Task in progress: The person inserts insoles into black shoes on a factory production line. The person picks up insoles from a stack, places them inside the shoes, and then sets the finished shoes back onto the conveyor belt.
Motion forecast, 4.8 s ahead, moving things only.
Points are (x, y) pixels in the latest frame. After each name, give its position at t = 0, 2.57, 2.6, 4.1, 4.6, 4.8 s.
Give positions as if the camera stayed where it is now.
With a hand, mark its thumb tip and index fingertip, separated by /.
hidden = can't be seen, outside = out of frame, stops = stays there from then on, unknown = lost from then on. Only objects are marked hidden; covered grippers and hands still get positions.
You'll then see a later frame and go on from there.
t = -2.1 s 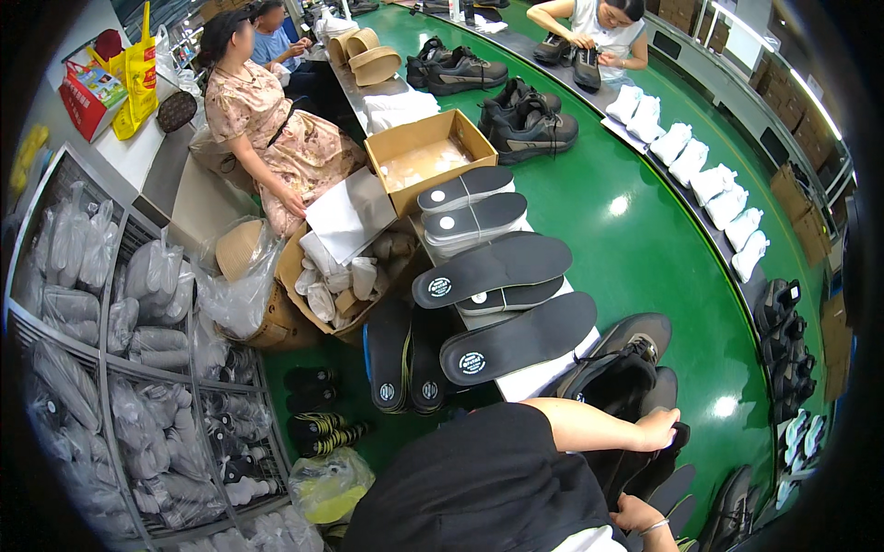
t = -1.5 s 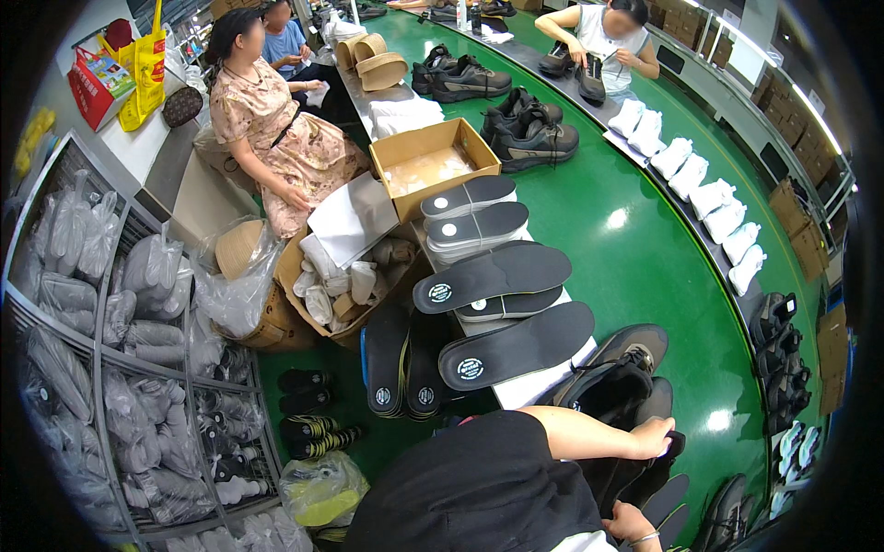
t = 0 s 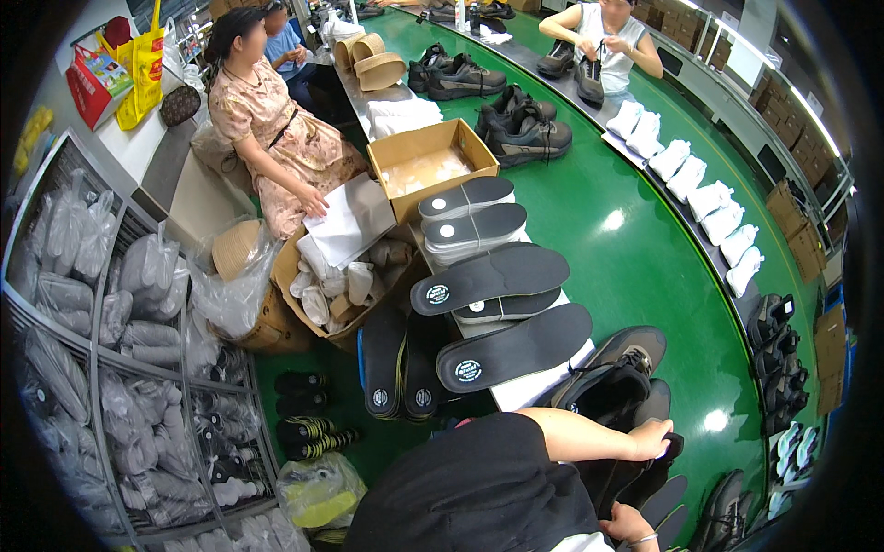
black and brown shoe: (610, 378) (610, 378) (610, 378) (610, 378) (610, 355) (606, 330)
black and brown shoe: (637, 460) (606, 454) (600, 449) (612, 441) (602, 398) (591, 389)
black insole with green underside: (628, 490) hidden hidden (619, 487) (597, 437) (589, 418)
right hand: (598, 526)/(614, 520) (630, 426)/(627, 415) (627, 430)/(624, 418) (624, 497)/(640, 492) (616, 447)/(618, 442) (588, 465)/(593, 459)

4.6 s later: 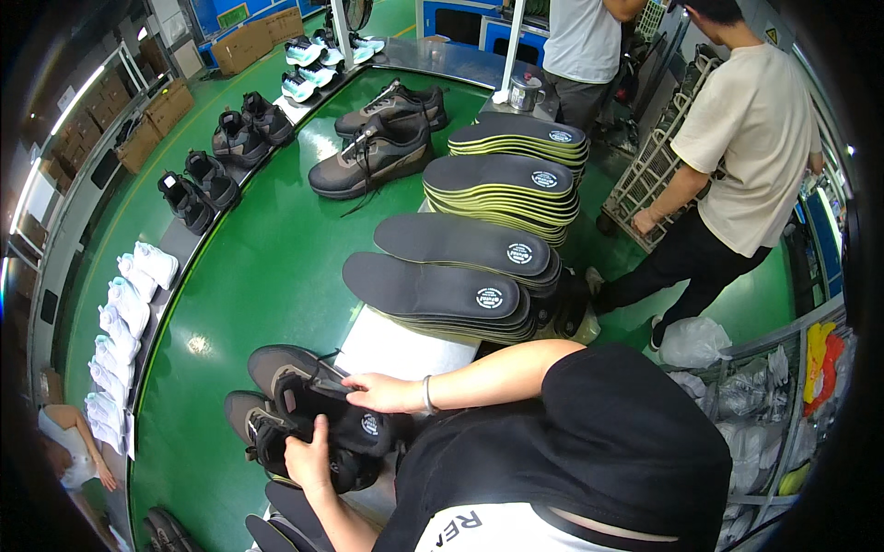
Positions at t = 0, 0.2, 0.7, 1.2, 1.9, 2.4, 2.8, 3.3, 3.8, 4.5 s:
black and brown shoe: (283, 442) (268, 449) (200, 417) (199, 438) stops
black and brown shoe: (325, 397) (324, 410) (221, 386) stops
black and brown shoe: (370, 157) (370, 157) (370, 157) (370, 157) (374, 164) (338, 161) (265, 359) (333, 391) (344, 386) (339, 397)
left hand: (324, 423)/(305, 445) (302, 435)/(295, 445) (191, 392)/(164, 396) (356, 404)/(334, 391) (377, 402)/(359, 391) (376, 399)/(356, 386) (326, 357)/(272, 383) (383, 374)/(323, 390) (375, 379)/(335, 369) (343, 375)/(334, 364)
right hand: (351, 400)/(347, 387) (388, 391)/(379, 386) (393, 396)/(379, 389) (380, 418)/(384, 415) (428, 155)/(418, 134) (340, 132)/(351, 119) (321, 294)/(310, 277) (399, 398)/(399, 381) (382, 348)/(356, 335) (355, 357)/(324, 340)

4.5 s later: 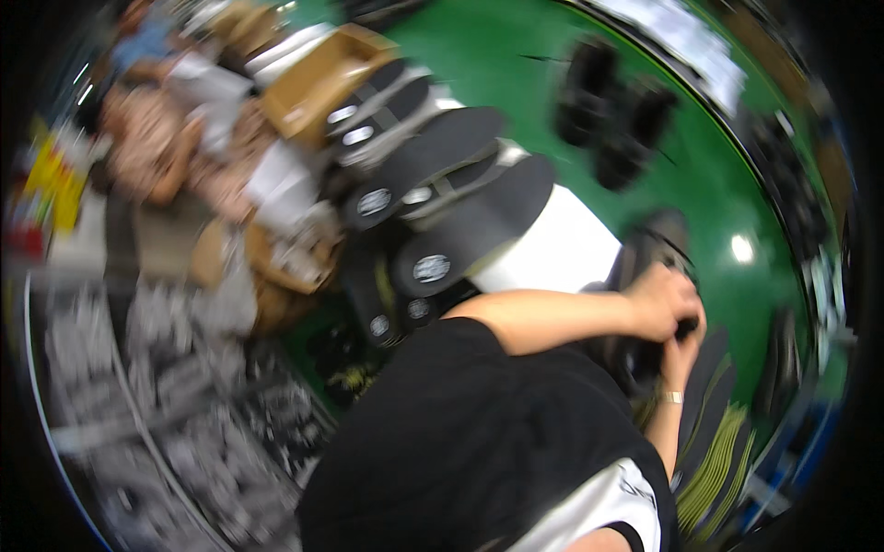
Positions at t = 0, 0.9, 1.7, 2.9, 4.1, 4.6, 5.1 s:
black and brown shoe: (649, 297) (642, 288) (642, 296) (617, 241) (609, 235) stops
black and brown shoe: (780, 362) (780, 362) (780, 362) (779, 339) (756, 225) (654, 287) (658, 292)
left hand: (675, 315)/(686, 310) (662, 296)/(677, 280) (667, 278)/(678, 249) (598, 238)/(622, 203) (606, 233)/(620, 206) (628, 226)/(632, 199) (626, 239)/(630, 190)
right hand: (670, 319)/(694, 295) (675, 317)/(682, 291) (688, 282)/(680, 280) (768, 357)/(771, 363) (773, 289)/(781, 288) (645, 337)/(661, 337) (749, 277)/(736, 265)

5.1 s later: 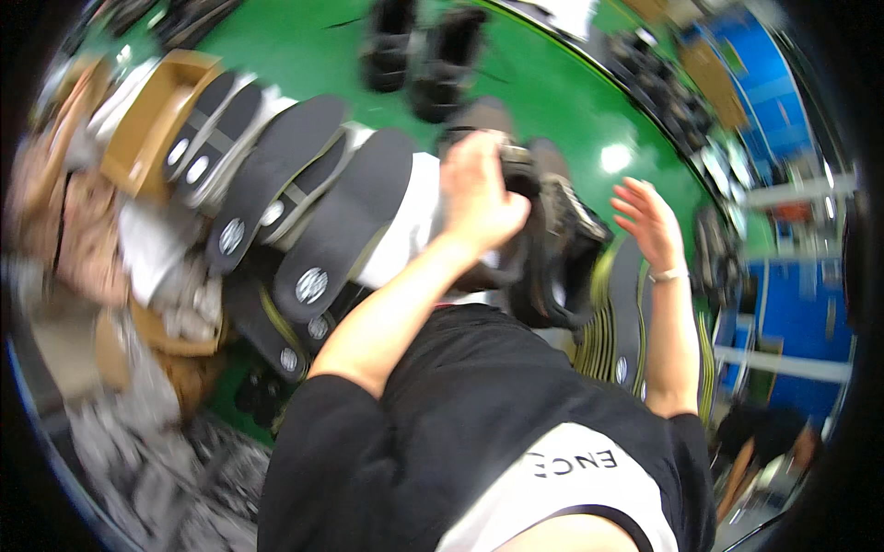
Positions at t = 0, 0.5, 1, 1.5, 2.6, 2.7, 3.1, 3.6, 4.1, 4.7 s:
black and brown shoe: (559, 235) (559, 235) (546, 234) (545, 236) (556, 231) (556, 231) (554, 231) (570, 218) stops
black insole with green underside: (274, 177) (274, 177) (274, 177) (274, 177) (274, 177) (274, 177) (270, 153) (446, 141) (581, 189) (593, 290)
left hand: (508, 192)/(499, 142) (567, 262)/(602, 214) (564, 203)/(561, 169) (565, 201)/(556, 175) (523, 219)/(538, 179) (412, 179)/(408, 139) (260, 197)/(207, 173) (475, 186)/(458, 144) (582, 305)/(597, 274) (510, 176)/(512, 149)
right hand: (647, 191)/(628, 184) (585, 273)/(606, 227) (584, 209)/(575, 214) (587, 205)/(576, 210) (625, 238)/(623, 223) (599, 268)/(618, 242) (578, 280)/(581, 256) (651, 268)/(657, 239) (582, 259)/(612, 220) (597, 317)/(610, 318)

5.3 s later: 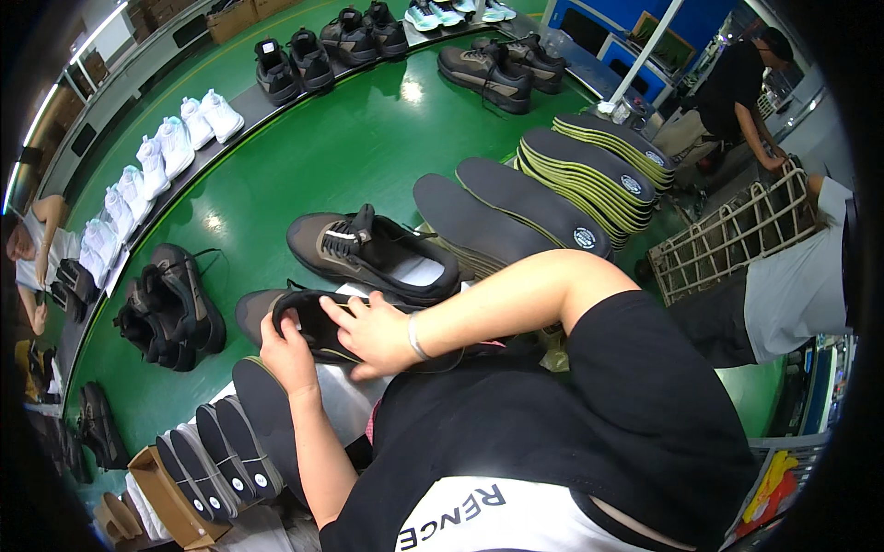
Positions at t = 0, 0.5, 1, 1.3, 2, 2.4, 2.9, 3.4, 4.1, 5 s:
black and brown shoe: (325, 328) (310, 329) (312, 328) (314, 332) (313, 333) (321, 327) (311, 326) (319, 330) (298, 322) (298, 322)
black and brown shoe: (373, 255) (373, 255) (373, 255) (373, 255) (373, 255) (373, 255) (373, 255) (373, 255) (364, 257) (326, 276)
black insole with green underside: (380, 338) (352, 324) (344, 312) (365, 326) (346, 325) (379, 334) hidden hidden (347, 344) (347, 344)
black insole with green underside: (269, 421) (269, 421) (269, 421) (269, 421) (269, 421) (269, 421) (269, 421) (269, 421) (280, 433) (328, 232)
left hand: (286, 312)/(281, 308) (294, 308)/(287, 304) (295, 305)/(289, 301) (294, 307)/(287, 305) (293, 312)/(286, 308) (292, 319)/(284, 312) (290, 326)/(281, 319) (278, 324)/(272, 311) (314, 446)/(267, 448) (438, 319)/(401, 286)
right hand: (362, 366)/(352, 328) (392, 337)/(398, 325) (364, 331)/(367, 326) (368, 343)/(370, 325) (393, 351)/(396, 337) (358, 359)/(357, 355) (320, 362)/(324, 349) (353, 389)/(361, 364) (429, 288)/(418, 269) (407, 345)/(390, 256)

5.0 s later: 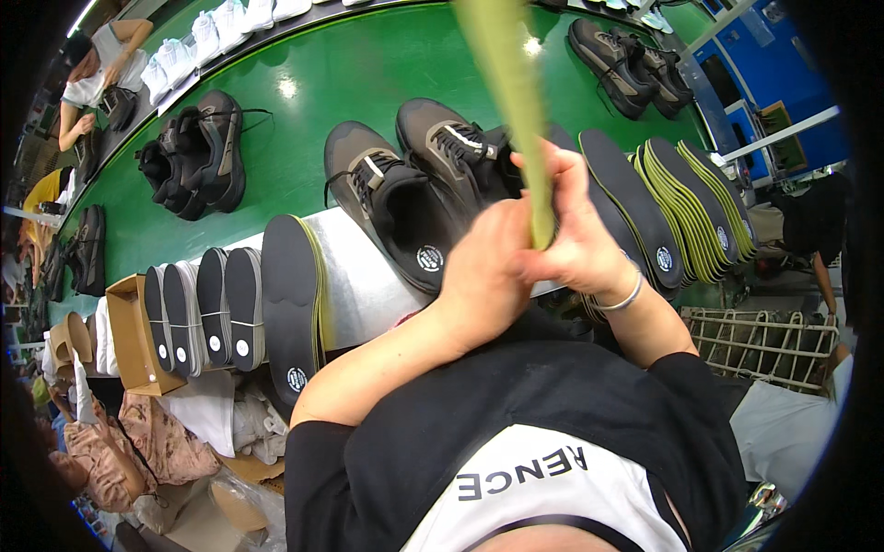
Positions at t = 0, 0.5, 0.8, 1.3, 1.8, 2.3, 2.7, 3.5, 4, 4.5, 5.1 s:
black and brown shoe: (459, 159) (471, 170) (451, 168) (460, 174) (466, 186) (467, 184) (469, 190) (470, 187) (467, 189) (477, 198) (478, 197)
black insole with green underside: (514, 110) (636, 170) (608, 187) (560, 202) (563, 204) (562, 201) (599, 258) (537, 221) (506, 214) stops
left hand: (541, 259)/(525, 208) (522, 203)/(536, 175) (520, 125)/(506, 107) (488, 151)/(479, 119) (467, 138)/(464, 135) (467, 137)/(465, 133) (468, 148)/(466, 141) (472, 147)/(466, 141) (474, 147)/(467, 142) (478, 154)/(471, 145) (484, 156)/(478, 148)
right hand: (513, 268)/(533, 173) (640, 219)/(622, 193) (634, 203)/(599, 194) (588, 186)/(554, 196) (585, 188)/(551, 200) (586, 186)/(552, 197) (579, 248)/(590, 264) (555, 272)/(574, 254) (517, 226)/(523, 222) (513, 232)/(517, 229) (514, 241)/(513, 235)

